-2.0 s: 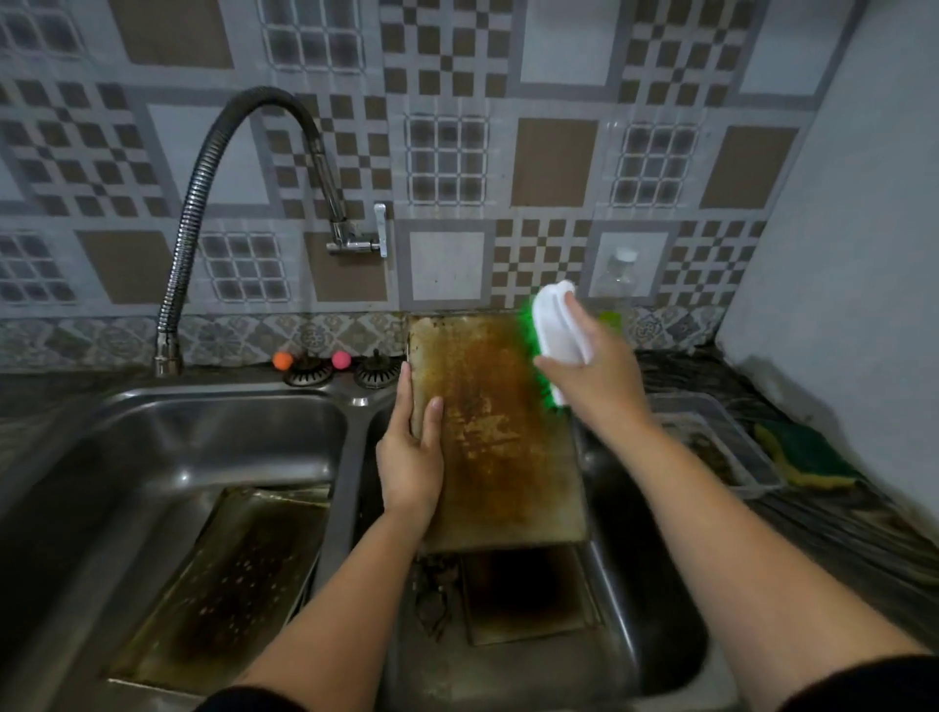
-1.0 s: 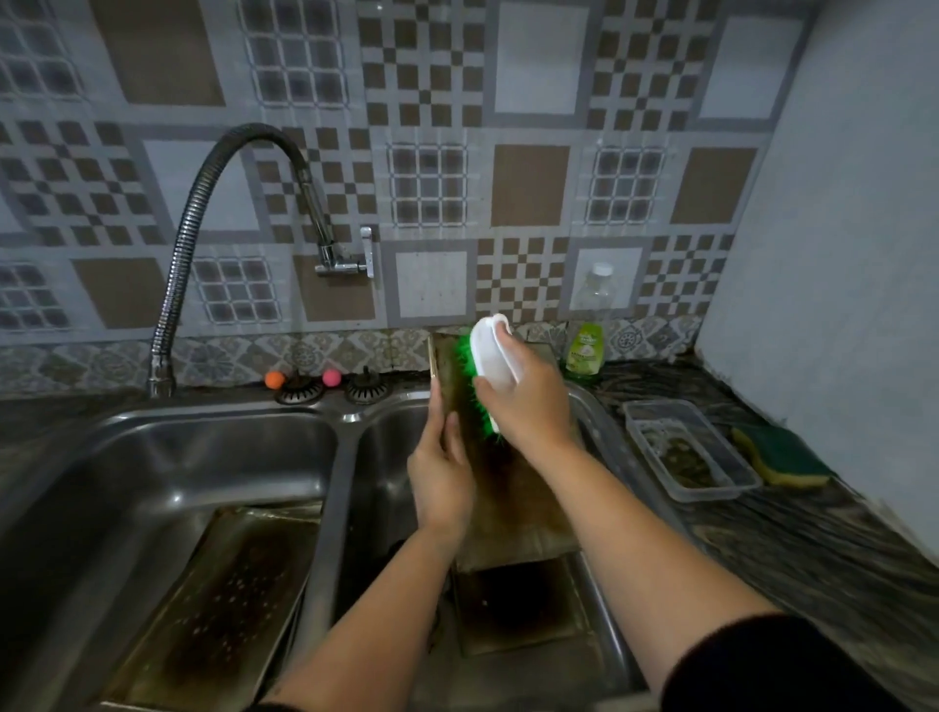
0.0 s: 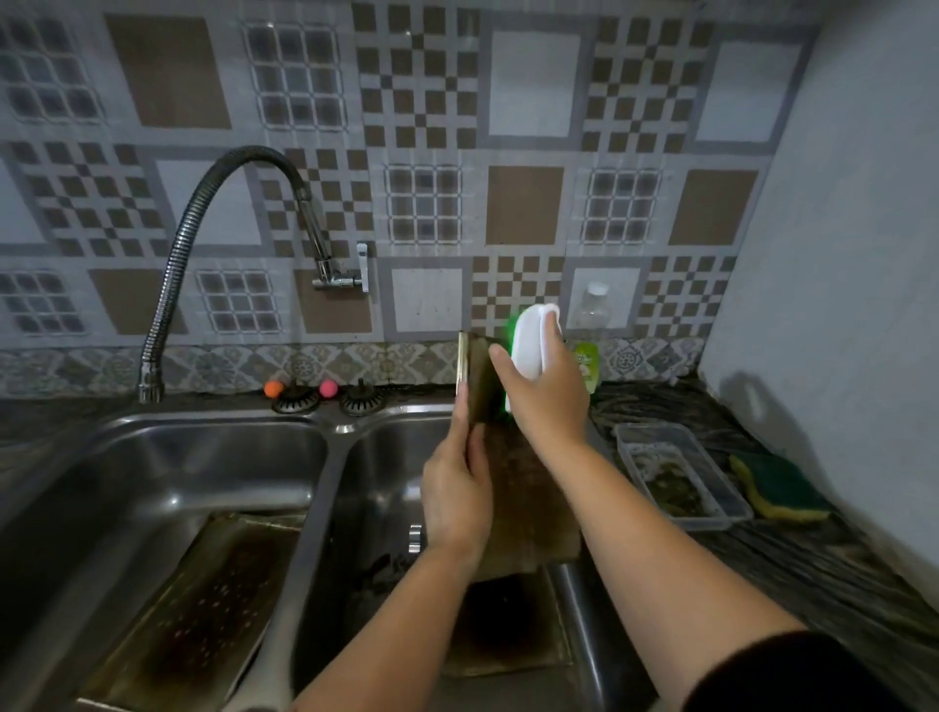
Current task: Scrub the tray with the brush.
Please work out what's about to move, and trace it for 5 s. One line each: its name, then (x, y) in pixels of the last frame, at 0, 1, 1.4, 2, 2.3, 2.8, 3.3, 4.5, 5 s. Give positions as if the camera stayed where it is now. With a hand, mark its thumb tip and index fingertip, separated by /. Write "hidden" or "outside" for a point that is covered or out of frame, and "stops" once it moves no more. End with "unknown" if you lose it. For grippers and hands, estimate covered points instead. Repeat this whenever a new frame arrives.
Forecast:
white scrub brush with green bristles: (528, 346) (351, 381) (325, 458) (324, 480) (352, 493) (556, 470) (664, 460) (478, 524) (407, 500)
stained rectangular metal tray: (514, 462) (258, 512) (224, 590) (208, 610) stops
stained rectangular metal tray: (503, 622) (503, 622) (503, 622) (503, 622) (503, 622) (503, 622) (497, 588) (470, 511) (437, 473)
left hand: (478, 429)/(465, 376) (211, 479)/(199, 458) (188, 565)/(150, 533) (184, 583)/(147, 537) (236, 513)/(241, 493) (437, 566)/(449, 547) (445, 582)/(451, 572) (427, 506)/(412, 466) (385, 469)/(371, 419)
right hand: (494, 346)/(552, 306) (314, 384)/(374, 326) (312, 481)/(340, 403) (312, 501)/(338, 424) (343, 515)/(364, 435) (549, 488)/(560, 411) (649, 465)/(660, 410) (474, 551)/(482, 471) (395, 529)/(409, 454)

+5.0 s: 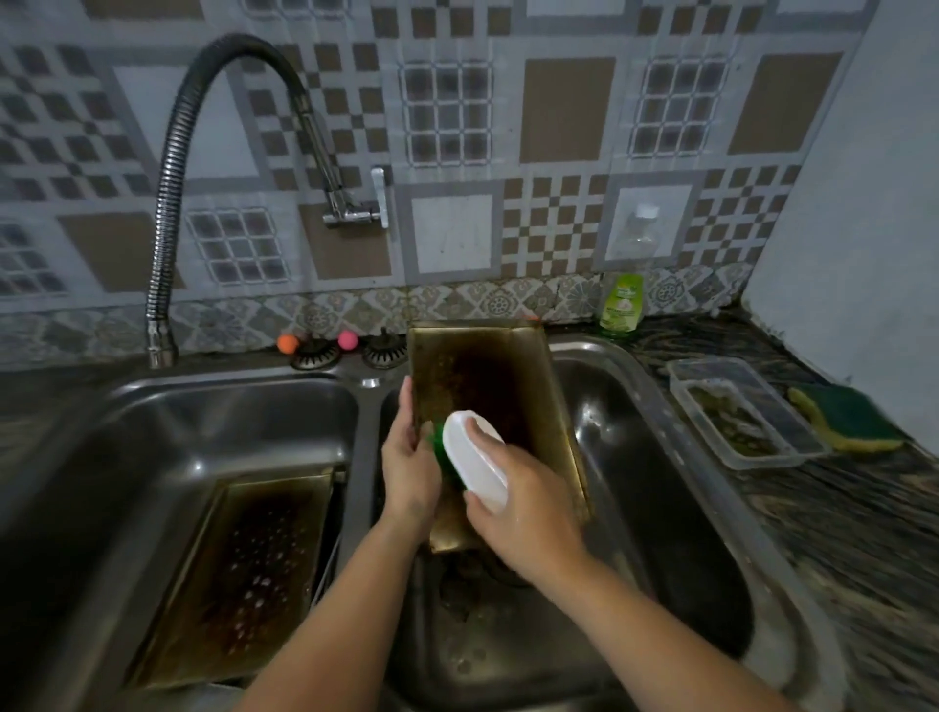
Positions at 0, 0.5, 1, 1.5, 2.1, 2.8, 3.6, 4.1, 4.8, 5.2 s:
white scrub brush with green bristles: (469, 458) (512, 437) (573, 417) (564, 407) (612, 281) (628, 258) (501, 419) (518, 400) (592, 366) (593, 242)
stained rectangular metal tray: (491, 426) (507, 416) (532, 411) (534, 410) (546, 426) (501, 415) (496, 349) (502, 357) (564, 370) (557, 322)
left hand: (434, 424)/(413, 371) (456, 415)/(437, 364) (489, 403)/(468, 348) (483, 407)/(462, 349) (536, 427)/(517, 364) (442, 363)/(400, 318) (421, 320)/(389, 285) (432, 324)/(403, 283) (498, 330)/(464, 283) (549, 355)/(525, 282)
right hand: (459, 489)/(468, 408) (497, 466)/(520, 391) (556, 433)/(588, 370) (547, 430)/(581, 362) (547, 299)/(637, 247) (594, 276)/(656, 204) (484, 457)/(508, 361) (499, 427)/(532, 335) (573, 378)/(614, 308) (549, 249)/(605, 208)

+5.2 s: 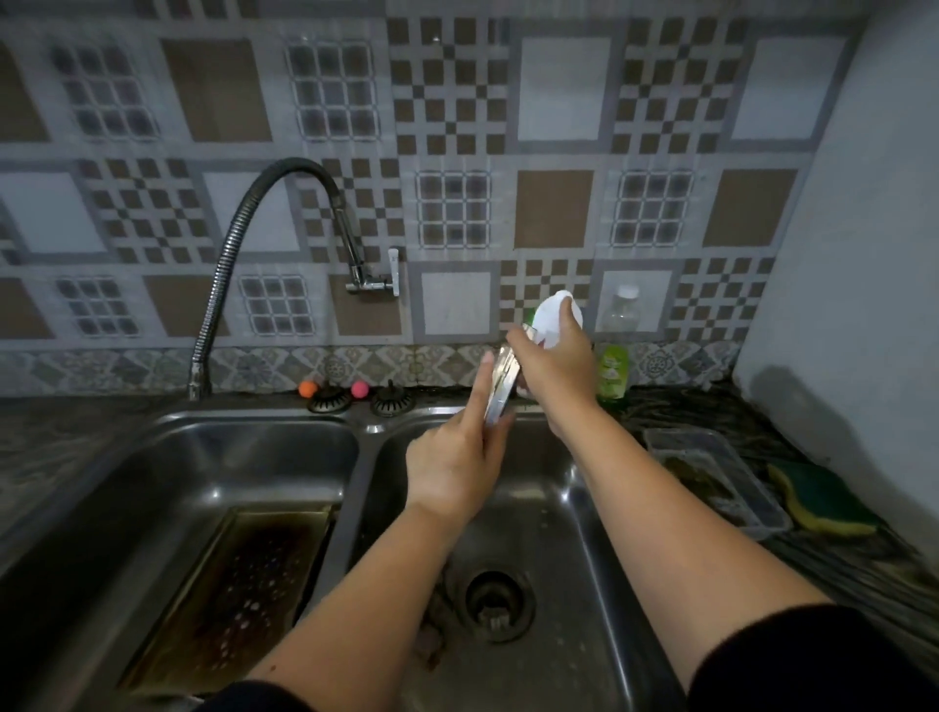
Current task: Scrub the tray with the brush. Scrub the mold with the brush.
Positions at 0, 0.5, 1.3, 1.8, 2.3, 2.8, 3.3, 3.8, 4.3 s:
white scrub brush with green bristles: (552, 320) (404, 319) (369, 498) (405, 517) (506, 521) (686, 443) (688, 440) (550, 518) (545, 509)
stained rectangular metal tray: (502, 385) (314, 472) (207, 614) stops
small metal cookie mold: hidden hidden hidden hidden hidden (446, 588) (514, 513) (508, 521) hidden
left hand: (505, 412)/(483, 350) (313, 419)/(276, 382) (195, 588)/(163, 538) (273, 522)/(282, 499) (448, 604)/(430, 572) (468, 606)/(445, 582) (518, 494)/(526, 499) (506, 495)/(533, 502) (508, 487)/(531, 501)
right hand: (511, 325)/(566, 292) (387, 329)/(424, 300) (359, 534)/(382, 446) (391, 551)/(416, 469) (498, 548)/(499, 466) (676, 449)/(681, 399) (671, 448)/(677, 399) (554, 545)/(548, 473) (549, 539)/(544, 468)

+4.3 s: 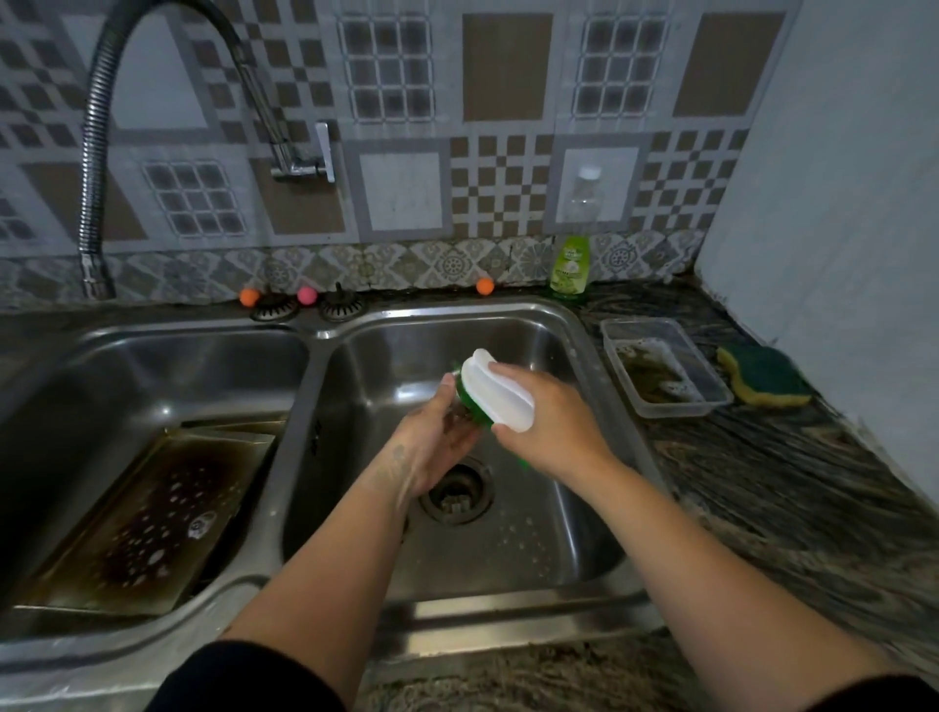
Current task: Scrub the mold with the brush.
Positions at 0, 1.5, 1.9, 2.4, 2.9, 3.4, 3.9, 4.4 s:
white scrub brush with green bristles: (494, 396) (502, 365) (498, 391) (415, 375) (388, 427) (396, 430) (476, 425) (518, 425)
small metal cookie mold: hidden (450, 389) (440, 388) (353, 384) (201, 477) (199, 484) (196, 492) (196, 492)
left hand: (457, 378)/(483, 392) (483, 404)/(454, 368) (473, 414)/(441, 371) (373, 401)/(345, 361) (215, 488)/(200, 457) (259, 417)/(254, 401) (403, 483)/(388, 484) (440, 432)/(443, 451)
right hand: (498, 424)/(493, 357) (497, 382)/(500, 322) (500, 411)/(493, 347) (421, 410)/(410, 343) (383, 455)/(386, 393) (388, 454)/(396, 394) (471, 446)/(473, 386) (513, 444)/(516, 383)

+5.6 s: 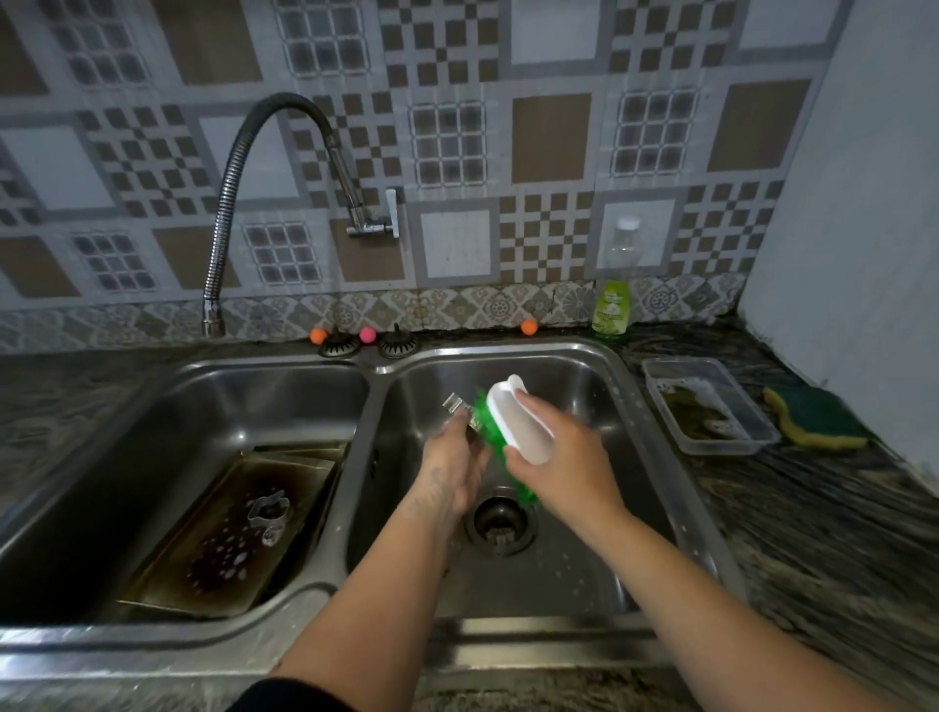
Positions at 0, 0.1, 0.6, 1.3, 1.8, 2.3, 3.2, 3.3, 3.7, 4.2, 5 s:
white scrub brush with green bristles: (514, 426) (531, 414) (519, 393) (475, 386) (406, 400) (422, 446) (513, 449) (532, 457) (560, 468) (555, 439) (542, 419)
small metal cookie mold: (462, 413) (467, 418) (469, 415) (441, 412) (344, 427) (268, 491) (250, 500) stops
small round metal cookie mold: hidden hidden hidden hidden hidden hidden hidden hidden hidden (481, 452) (488, 426)
left hand: (468, 414)/(485, 415) (465, 414)/(485, 415) (457, 410)/(477, 415) (435, 413)/(439, 425) (343, 434)/(338, 414) (265, 492)/(260, 481) (441, 471)/(445, 463) (457, 496)/(457, 479) (472, 511)/(451, 478) (503, 469)/(479, 438) (513, 436)/(489, 407)
right hand: (507, 446)/(519, 385) (520, 433)/(535, 376) (515, 424)/(518, 362) (472, 411)/(479, 351) (406, 431)/(405, 378) (417, 469)/(423, 415) (506, 466)/(515, 411) (523, 476)/(532, 422) (550, 466)/(559, 436) (565, 419)/(560, 401) (544, 393)/(545, 381)

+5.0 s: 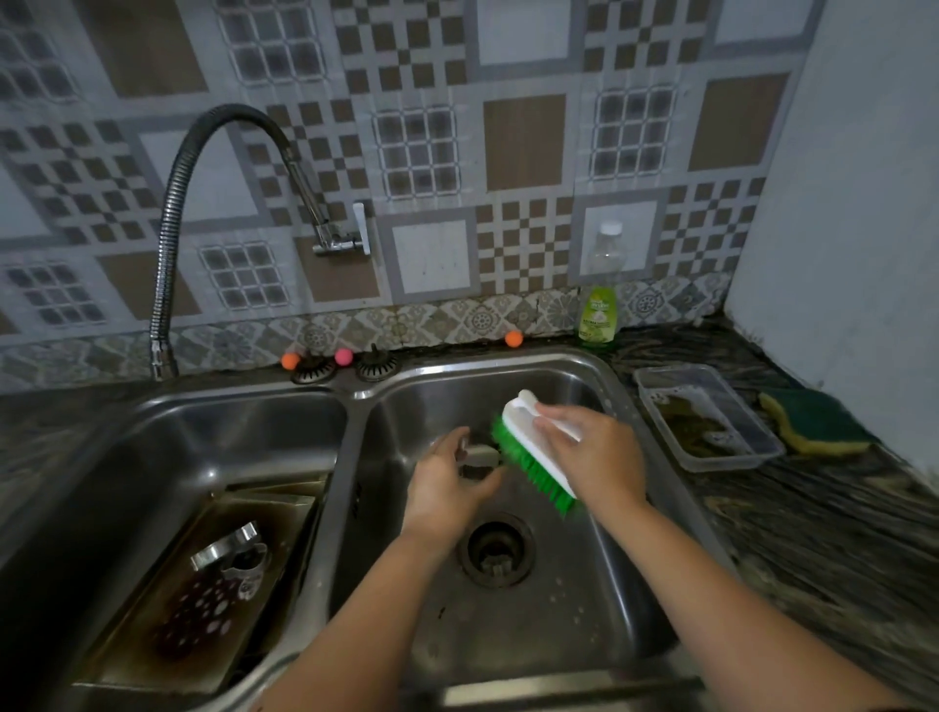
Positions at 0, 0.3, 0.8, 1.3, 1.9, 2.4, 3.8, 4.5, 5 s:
white scrub brush with green bristles: (536, 448) (531, 436) (516, 474) (520, 446) (449, 428) (437, 474) (547, 494) (703, 394) (631, 400)
small round metal cookie mold: (478, 457) (481, 445) (475, 451) (479, 445) (418, 445) (261, 502) (285, 515) stops
small fluted metal cookie mold: (449, 495) (449, 495) (449, 495) (449, 495) (449, 495) (449, 495) (450, 493) (517, 436) (529, 433)
left hand: (506, 467)/(478, 435) (467, 428)/(500, 440) (465, 430)/(511, 443) (462, 429)/(499, 436) (404, 425)/(442, 432) (293, 509)/(271, 488) (459, 496)/(447, 472) (529, 436)/(533, 443) (521, 420)/(540, 429)
right hand: (537, 420)/(536, 405) (534, 406)/(534, 393) (517, 435)/(511, 432) (517, 415)/(513, 395) (452, 400)/(450, 383) (429, 440)/(434, 430) (540, 463)/(541, 449) (698, 351)/(688, 344) (629, 363)/(618, 348)

